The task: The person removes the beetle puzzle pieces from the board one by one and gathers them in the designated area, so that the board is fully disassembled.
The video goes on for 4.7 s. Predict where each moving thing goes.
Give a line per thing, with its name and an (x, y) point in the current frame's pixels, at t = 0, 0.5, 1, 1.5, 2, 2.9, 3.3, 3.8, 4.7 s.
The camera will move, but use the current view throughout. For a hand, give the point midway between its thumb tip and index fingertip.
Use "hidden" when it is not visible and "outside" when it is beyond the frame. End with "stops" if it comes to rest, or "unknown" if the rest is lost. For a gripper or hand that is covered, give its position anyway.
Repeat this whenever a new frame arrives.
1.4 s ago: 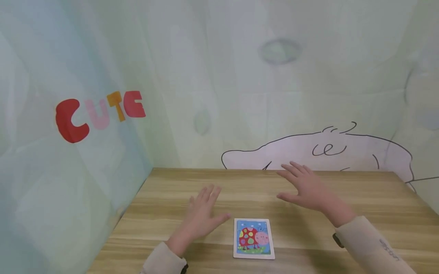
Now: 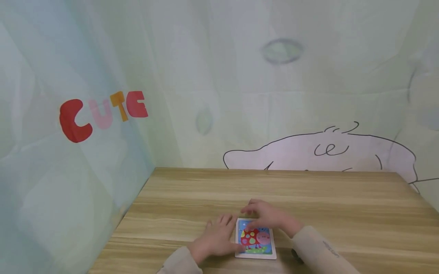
blue corner puzzle piece: (244, 225) (244, 225) (244, 224) (244, 224) (244, 225) (248, 220) (265, 205) (279, 202) (284, 203)
right hand: (234, 219) (233, 225) (234, 225) (235, 221) (235, 219) (241, 212) (257, 199) (272, 197) (276, 199)

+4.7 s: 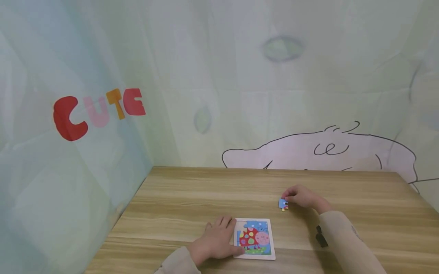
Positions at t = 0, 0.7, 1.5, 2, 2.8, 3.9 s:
right hand: (275, 199) (270, 197) (244, 219) (242, 224) stops

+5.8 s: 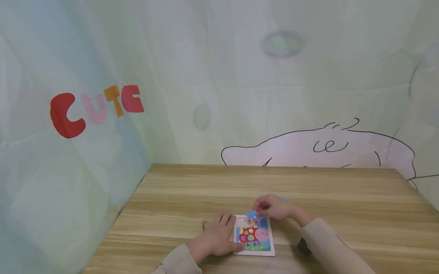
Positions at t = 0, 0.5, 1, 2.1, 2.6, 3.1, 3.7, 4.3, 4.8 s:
blue and red edge puzzle piece: (254, 215) (273, 201) (293, 197) (302, 202) stops
right hand: (247, 213) (266, 199) (284, 194) (296, 199) (296, 199) (295, 199) (283, 193) (266, 202) (254, 213)

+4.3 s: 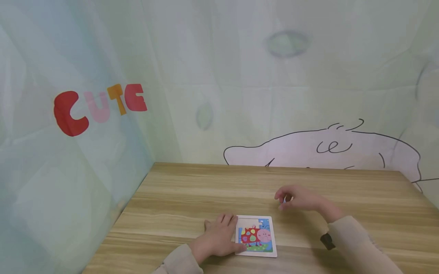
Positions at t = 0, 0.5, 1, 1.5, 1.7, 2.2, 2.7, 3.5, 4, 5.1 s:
blue corner puzzle piece with antennae: (265, 224) (265, 224) (264, 224) (264, 223) (264, 223) (264, 222) (264, 222) (264, 221) (266, 221) (306, 203)
right hand: (268, 202) (256, 213) (251, 222) (252, 225) (252, 225) (253, 224) (252, 224) (252, 222) (256, 217) (295, 198)

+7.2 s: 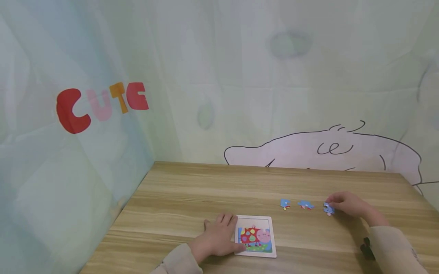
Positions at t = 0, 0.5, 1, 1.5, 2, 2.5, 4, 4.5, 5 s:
right hand: (318, 202) (317, 199) (302, 193) (281, 197) (263, 207) (247, 217) (235, 232) stops

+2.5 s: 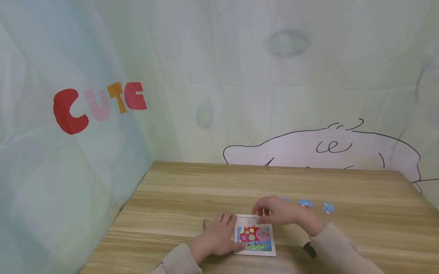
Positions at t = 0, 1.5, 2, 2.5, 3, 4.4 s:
right hand: (246, 217) (234, 231) (235, 231) (234, 230) (233, 227) (234, 225)

